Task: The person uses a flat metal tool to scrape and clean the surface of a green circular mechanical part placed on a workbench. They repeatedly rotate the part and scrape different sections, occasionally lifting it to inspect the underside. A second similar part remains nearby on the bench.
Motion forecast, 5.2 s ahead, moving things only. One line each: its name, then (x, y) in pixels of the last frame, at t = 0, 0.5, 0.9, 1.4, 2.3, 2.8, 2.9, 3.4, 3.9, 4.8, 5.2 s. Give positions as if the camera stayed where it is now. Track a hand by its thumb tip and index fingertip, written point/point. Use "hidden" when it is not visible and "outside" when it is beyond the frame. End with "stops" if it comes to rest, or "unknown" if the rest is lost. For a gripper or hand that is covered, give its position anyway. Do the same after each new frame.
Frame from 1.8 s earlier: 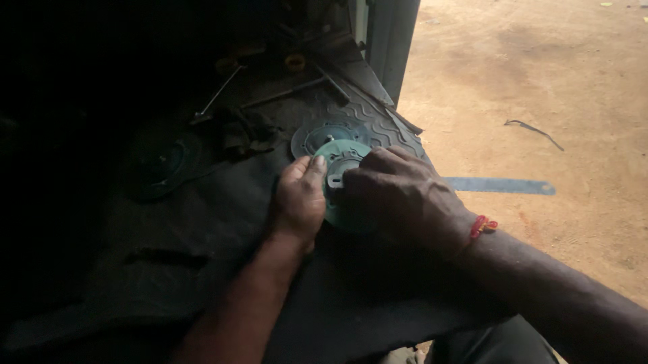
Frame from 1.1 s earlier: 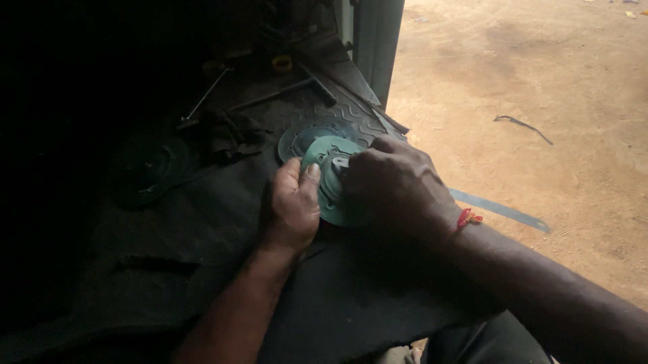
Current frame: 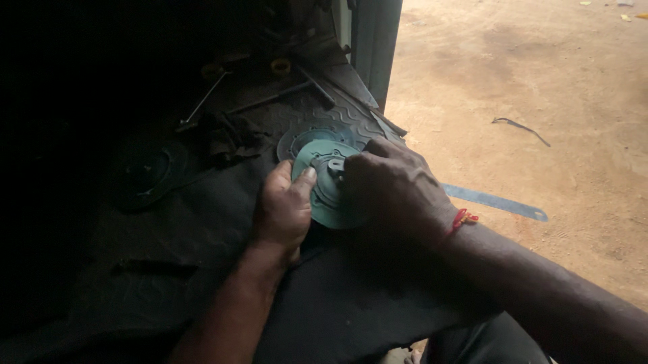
flat metal hacksaw blade: (444, 190) (433, 182) (444, 185) (438, 179) (443, 192) (437, 181) (437, 182) (441, 184) (435, 179) (443, 190) (435, 179)
left hand: (305, 169)/(318, 178) (303, 156)/(322, 165) (308, 164)/(322, 179) (300, 153)/(318, 162) (313, 164)/(327, 164) (303, 160)/(326, 167) (307, 159)/(329, 169) (310, 167)/(325, 169) (305, 157)/(320, 164) (321, 156)/(338, 159) (299, 164)/(309, 166)
right hand: (347, 186)/(354, 176) (348, 210)/(331, 176) (353, 195)/(343, 169) (342, 203)/(343, 182) (344, 178)/(358, 182) (342, 206)/(337, 178) (343, 204)/(336, 173) (343, 187)/(346, 174) (348, 195)/(340, 176) (347, 180)/(354, 180) (337, 207)/(336, 186)

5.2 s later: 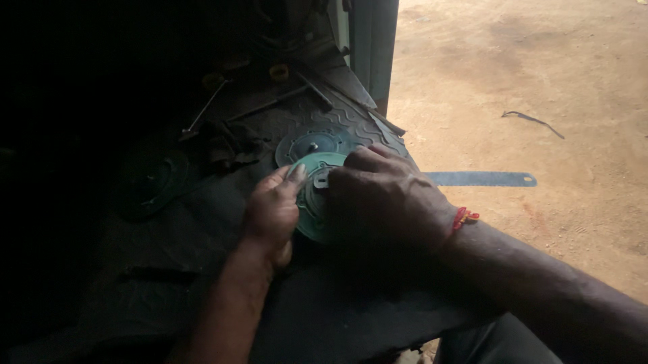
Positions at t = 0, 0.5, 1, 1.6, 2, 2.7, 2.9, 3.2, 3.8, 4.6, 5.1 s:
green circular diaphragm disc: (330, 196) (331, 183) (338, 181) (344, 188) (342, 190) (343, 199) (343, 203) (340, 199) (341, 194) (343, 193) (342, 186)
flat metal hacksaw blade: (428, 179) (433, 183) (451, 185) (523, 249) (513, 247) (507, 247) (514, 248) (523, 251) (467, 200) (450, 201) (454, 207)
left hand: (294, 169)/(305, 170) (305, 170)/(318, 172) (310, 172)/(322, 169) (314, 181)/(331, 173) (314, 183)/(327, 171) (322, 178)/(328, 176) (320, 183)/(325, 177) (316, 177)/(320, 172) (319, 188)/(323, 168) (321, 189)/(336, 179) (323, 186)/(332, 170)
right hand: (332, 211)/(330, 190) (339, 189)/(336, 175) (365, 156)/(369, 152) (420, 248)/(412, 225) (431, 266)/(405, 242) (433, 277)/(403, 253) (437, 265)/(404, 244) (436, 262)/(407, 242) (368, 199)/(353, 175) (357, 192)/(347, 176) (354, 183)/(354, 167)

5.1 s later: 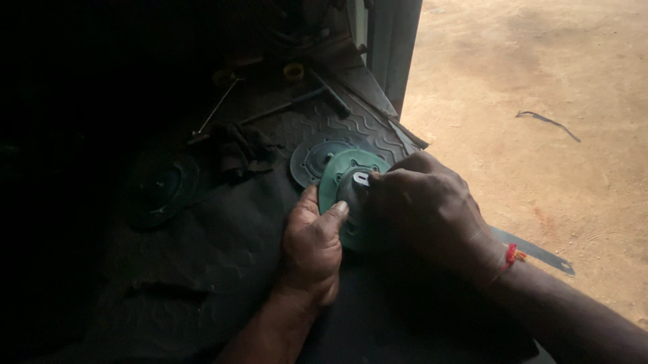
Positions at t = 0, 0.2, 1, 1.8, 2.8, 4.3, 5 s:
green circular diaphragm disc: (362, 200) (368, 203) (361, 208) (361, 208) (361, 213) (358, 204) (361, 206)
flat metal hacksaw blade: (488, 232) (486, 225) (478, 221) (468, 207) (467, 206) (472, 216) (465, 206)
left hand: (343, 201)/(352, 183) (350, 201)/(345, 182) (317, 179)/(346, 177) (313, 176)/(338, 182) (318, 174)/(353, 172) (309, 172)/(343, 167) (311, 179)/(334, 178)
right hand: (377, 199)/(378, 181) (380, 203)/(371, 189) (372, 203)/(365, 198) (369, 216)/(356, 201) (373, 221)/(353, 206) (371, 200)/(359, 193) (372, 204)/(354, 191)

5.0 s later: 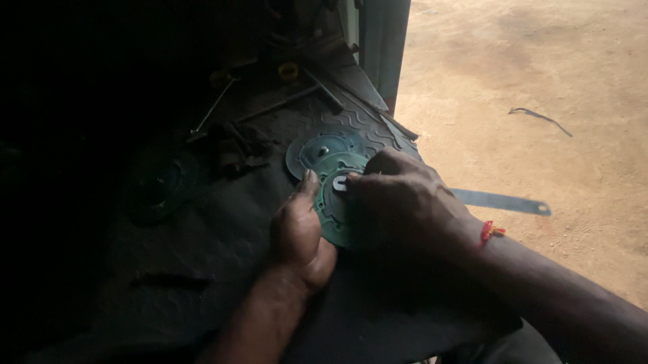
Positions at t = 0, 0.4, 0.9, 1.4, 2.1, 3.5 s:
green circular diaphragm disc: (353, 200) (352, 193) (354, 202) (353, 190) (351, 196) (345, 187)
flat metal hacksaw blade: (451, 196) (459, 205) (449, 193) (461, 205) (452, 197) (545, 197)
left hand: (305, 175)/(327, 174) (305, 174)/(337, 169) (308, 165)/(334, 171) (308, 171)/(330, 162) (300, 171)/(328, 174) (296, 162)/(309, 163)
right hand: (363, 197)/(346, 185) (363, 192)/(352, 184) (361, 206)/(345, 194) (361, 192)/(353, 180) (360, 195)/(350, 185) (479, 165)/(471, 171)

